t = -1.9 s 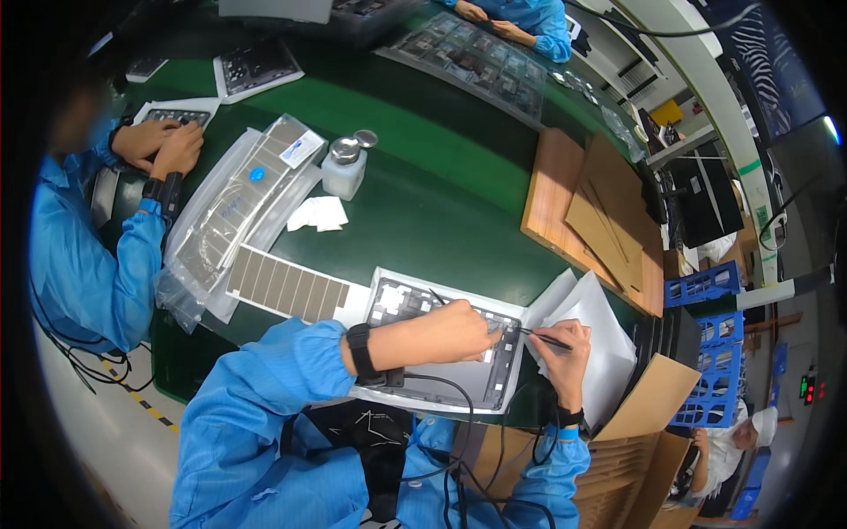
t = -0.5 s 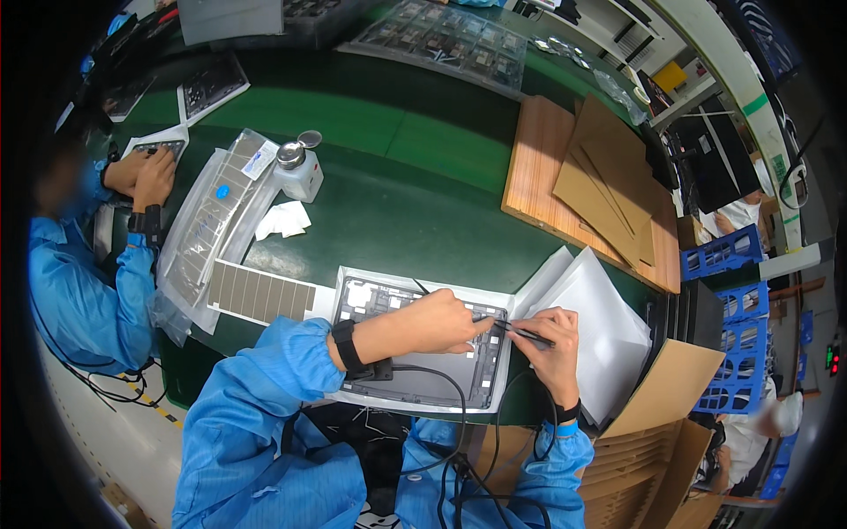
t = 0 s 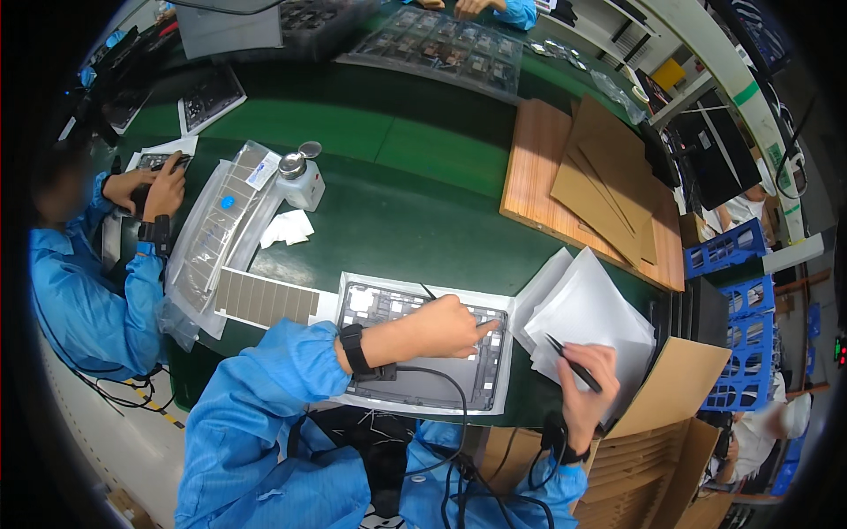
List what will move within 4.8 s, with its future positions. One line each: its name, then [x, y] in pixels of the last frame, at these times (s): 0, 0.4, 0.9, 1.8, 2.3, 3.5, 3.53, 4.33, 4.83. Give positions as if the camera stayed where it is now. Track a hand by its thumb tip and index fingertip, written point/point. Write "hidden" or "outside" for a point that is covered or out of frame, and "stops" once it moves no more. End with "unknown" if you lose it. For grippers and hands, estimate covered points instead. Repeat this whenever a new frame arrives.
dark tablet housing: [423, 360] [423, 360] [422, 342] [437, 115] [337, 97] stops
white protective sleeve: [429, 287] [429, 287] [436, 278] [516, 157] [405, 110] stops
black tweezers: [574, 365] [546, 393] [528, 364] [567, 378] [589, 385] hidden hidden [534, 405] [522, 354]
white protective sleeve: [592, 324] [592, 324] [592, 324] [592, 324] [592, 324] [536, 325] [505, 323] [439, 332] [440, 313]
small crumpled white wad: hidden hidden hidden hidden [478, 310] [451, 403] [459, 407] hidden hidden
left hand: [471, 354]/[497, 319] [355, 341]/[339, 304] [337, 361]/[333, 332] [331, 375]/[337, 336] [496, 317]/[484, 316] [445, 382]/[462, 351] [446, 385]/[458, 357] [488, 381]/[485, 369] [476, 447]/[487, 431]
right hand: [561, 360]/[568, 355] [546, 400]/[544, 390] [506, 365]/[516, 363] [509, 124]/[519, 130] [586, 378]/[592, 377] [510, 402]/[512, 379] [508, 405]/[511, 380] [521, 385]/[522, 383] [511, 350]/[510, 343]

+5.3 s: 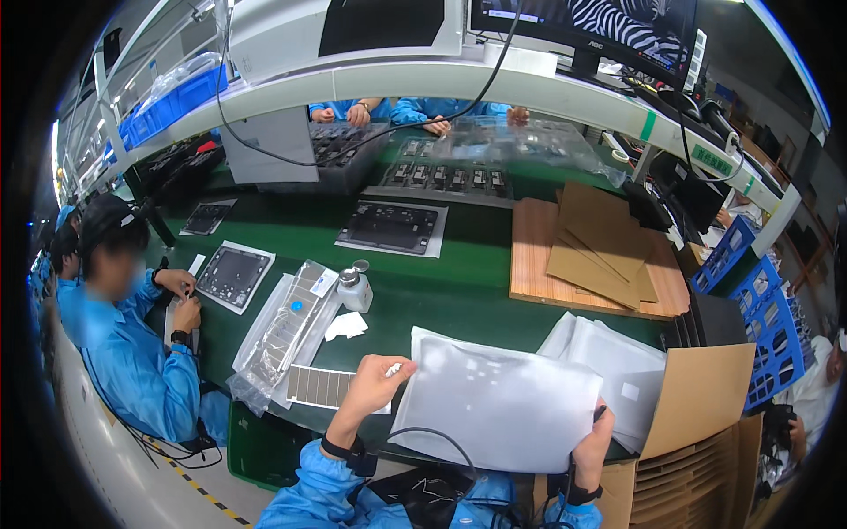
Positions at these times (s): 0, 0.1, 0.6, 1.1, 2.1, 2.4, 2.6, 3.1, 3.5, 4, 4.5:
black tweezers: [598, 413] [621, 415] [663, 418] [596, 371] [427, 426] [419, 430] [438, 418] [439, 375] [437, 380] [435, 376] [422, 388]
dark tablet housing: [503, 401] [524, 399] [593, 407] [496, 380] [447, 390] stops
white protective sleeve: [500, 401] [520, 399] [453, 373] [417, 384] [437, 346] stops
small crumpled white wad: [393, 369] [378, 365] [352, 387] [370, 413] [397, 413] [400, 409] [428, 393] [453, 355] [457, 358] [453, 354] hidden
left hand: [413, 363]/[412, 367] [402, 361]/[404, 369] [371, 384]/[371, 387] [386, 410]/[381, 407] [353, 421]/[376, 371] [362, 397]/[391, 370] [399, 401]/[400, 363] [427, 416]/[429, 389] [428, 417]/[431, 389] [427, 412]/[427, 384] [414, 412]/[402, 374]
right hand: [574, 409]/[579, 395] [595, 407]/[601, 394] [650, 404]/[643, 405] [581, 369]/[575, 373] [396, 424]/[394, 407] [399, 420]/[402, 400] [430, 405]/[426, 382] [442, 370]/[445, 364] [447, 371]/[440, 361] [447, 368]/[439, 358] [421, 381]/[423, 375]

